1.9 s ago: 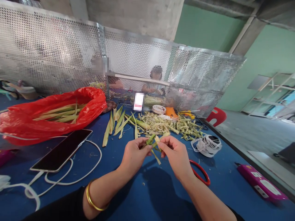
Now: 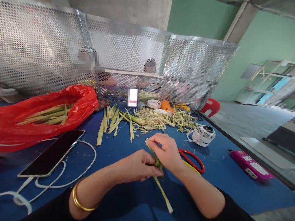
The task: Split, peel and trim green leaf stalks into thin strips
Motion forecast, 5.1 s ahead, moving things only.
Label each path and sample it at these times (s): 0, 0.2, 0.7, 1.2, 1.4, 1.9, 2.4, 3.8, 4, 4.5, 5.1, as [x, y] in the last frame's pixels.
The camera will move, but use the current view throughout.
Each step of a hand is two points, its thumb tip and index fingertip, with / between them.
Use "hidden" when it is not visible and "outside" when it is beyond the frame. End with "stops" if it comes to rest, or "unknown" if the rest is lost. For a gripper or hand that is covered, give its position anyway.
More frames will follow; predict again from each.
knotted green leaf strips: [158, 163] [157, 159] [150, 142] [140, 137] [136, 135] [141, 136] [144, 136] [141, 136] [141, 137] [141, 137] [150, 150]
left hand: [165, 173]/[161, 180] [165, 162]/[163, 173] [153, 145]/[155, 152] [144, 132]/[147, 137] [141, 129]/[144, 132] [148, 136]/[146, 143] [150, 138]/[149, 147] [147, 137]/[145, 135] [142, 130]/[144, 135] [144, 135]/[142, 133] [155, 148]/[153, 152]
right hand: [149, 141]/[149, 148] [148, 139]/[148, 147] [154, 132]/[155, 139] [157, 130]/[157, 134] [141, 145]/[142, 151] [140, 145]/[140, 156] [139, 147]/[139, 158] [150, 144]/[151, 147] [148, 142]/[150, 150] [150, 143]/[154, 156] [152, 136]/[154, 143]

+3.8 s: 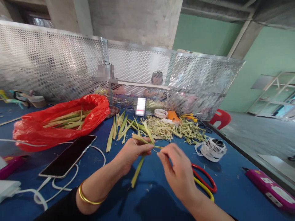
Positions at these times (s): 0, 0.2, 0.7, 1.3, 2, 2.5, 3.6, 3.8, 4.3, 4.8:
knotted green leaf strips: [151, 145] [150, 146] [150, 146] [159, 160] [159, 158] [160, 160] [165, 165] [164, 162] [166, 164] [168, 165]
left hand: [156, 146]/[154, 145] [152, 139]/[154, 144] [154, 144]/[151, 142] [164, 158]/[161, 162] [161, 150]/[163, 161] [167, 162]/[165, 168] [168, 159]/[164, 176] [168, 154]/[166, 170] [170, 160]/[165, 173] [173, 166]/[168, 177]
right hand: [160, 153]/[160, 157] [157, 151]/[159, 160] [159, 153]/[163, 166] [161, 146]/[163, 153] [165, 142]/[163, 147] [160, 145]/[160, 152] [161, 146]/[164, 154] [163, 144]/[164, 151] [164, 145]/[165, 154] [164, 145]/[164, 152]

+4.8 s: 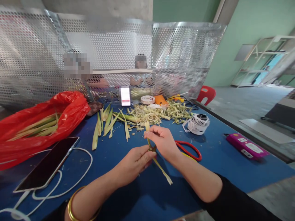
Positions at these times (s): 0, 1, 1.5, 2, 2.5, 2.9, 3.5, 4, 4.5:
knotted green leaf strips: [152, 150] [141, 143] [144, 146] [133, 131] [134, 135] [130, 132] [135, 139] [133, 137] [136, 137]
left hand: [156, 150]/[153, 161] [141, 135]/[146, 144] [148, 145]/[149, 151] [136, 133]/[141, 133] [137, 135]/[142, 137] [133, 132]/[135, 140] [140, 138]/[138, 145] [133, 130]/[141, 136] [141, 136]/[141, 140]
right hand: [146, 132]/[147, 139] [153, 122]/[154, 125] [142, 134]/[144, 141] [148, 128]/[148, 133] [132, 148]/[136, 158] [142, 142]/[142, 143] [142, 144]/[146, 155] [141, 143]/[146, 152] [141, 145]/[145, 155]

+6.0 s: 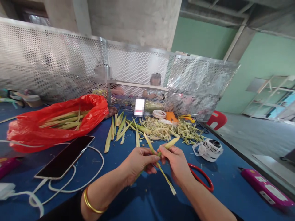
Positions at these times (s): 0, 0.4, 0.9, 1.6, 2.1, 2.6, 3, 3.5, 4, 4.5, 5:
knotted green leaf strips: [158, 157] [156, 160] [158, 158] [154, 151] [151, 148] [150, 151] [152, 151] [153, 149] [155, 151] [156, 158] [159, 158]
left hand: [162, 157]/[161, 159] [161, 159]/[161, 166] [165, 160]/[163, 169] [160, 148]/[157, 151] [158, 148]/[152, 148] [155, 148]/[152, 152] [153, 144]/[155, 151] [156, 150]/[159, 147] [156, 150]/[156, 148] [159, 153]/[161, 159] [162, 159]/[161, 158]
right hand: [161, 145]/[160, 151] [161, 146]/[167, 131] [161, 148]/[158, 149] [158, 152]/[157, 155] [158, 151]/[162, 159] [156, 152]/[155, 152] [159, 154]/[154, 152] [157, 152]/[157, 149] [158, 153]/[157, 157] [158, 152]/[156, 153] [160, 146]/[159, 151]

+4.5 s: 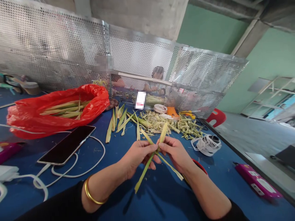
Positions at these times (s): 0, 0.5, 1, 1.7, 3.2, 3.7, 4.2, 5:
knotted green leaf strips: [157, 150] [159, 150] [152, 138] [152, 145] [156, 152] [156, 152] [150, 142] [149, 139]
left hand: [160, 145]/[161, 151] [163, 151]/[162, 150] [155, 139]/[153, 136] [157, 143]/[155, 147] [159, 148]/[152, 160] [161, 159]/[151, 167] [153, 137]/[156, 145] [150, 136]/[151, 141]
right hand: [159, 144]/[157, 145] [161, 138]/[159, 144] [159, 142]/[157, 137] [159, 137]/[156, 143] [161, 137]/[163, 129] [153, 145]/[156, 152] [159, 142]/[159, 144] [159, 142]/[157, 136]

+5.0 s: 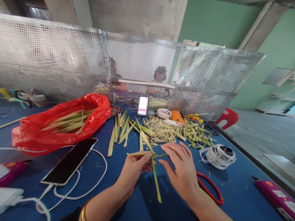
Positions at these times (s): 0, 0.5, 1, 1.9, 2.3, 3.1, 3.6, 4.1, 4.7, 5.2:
knotted green leaf strips: [153, 157] [153, 158] [155, 152] [151, 153] [150, 154] [157, 169] [153, 162] [153, 161] [155, 162] [152, 159]
left hand: [153, 153]/[155, 158] [155, 158]/[152, 155] [143, 143]/[154, 149] [153, 153]/[154, 150] [152, 152]/[152, 151] [158, 168]/[155, 182] [156, 155]/[156, 162] [155, 161]/[157, 158] [157, 162]/[158, 158] [155, 157]/[155, 153]
right hand: [164, 160]/[161, 153] [154, 172]/[154, 180] [162, 165]/[161, 172] [160, 165]/[162, 171] [156, 171]/[158, 179] [170, 158]/[169, 161] [160, 175]/[152, 171] [158, 169]/[153, 167] [162, 166]/[158, 169] [161, 159]/[161, 154]

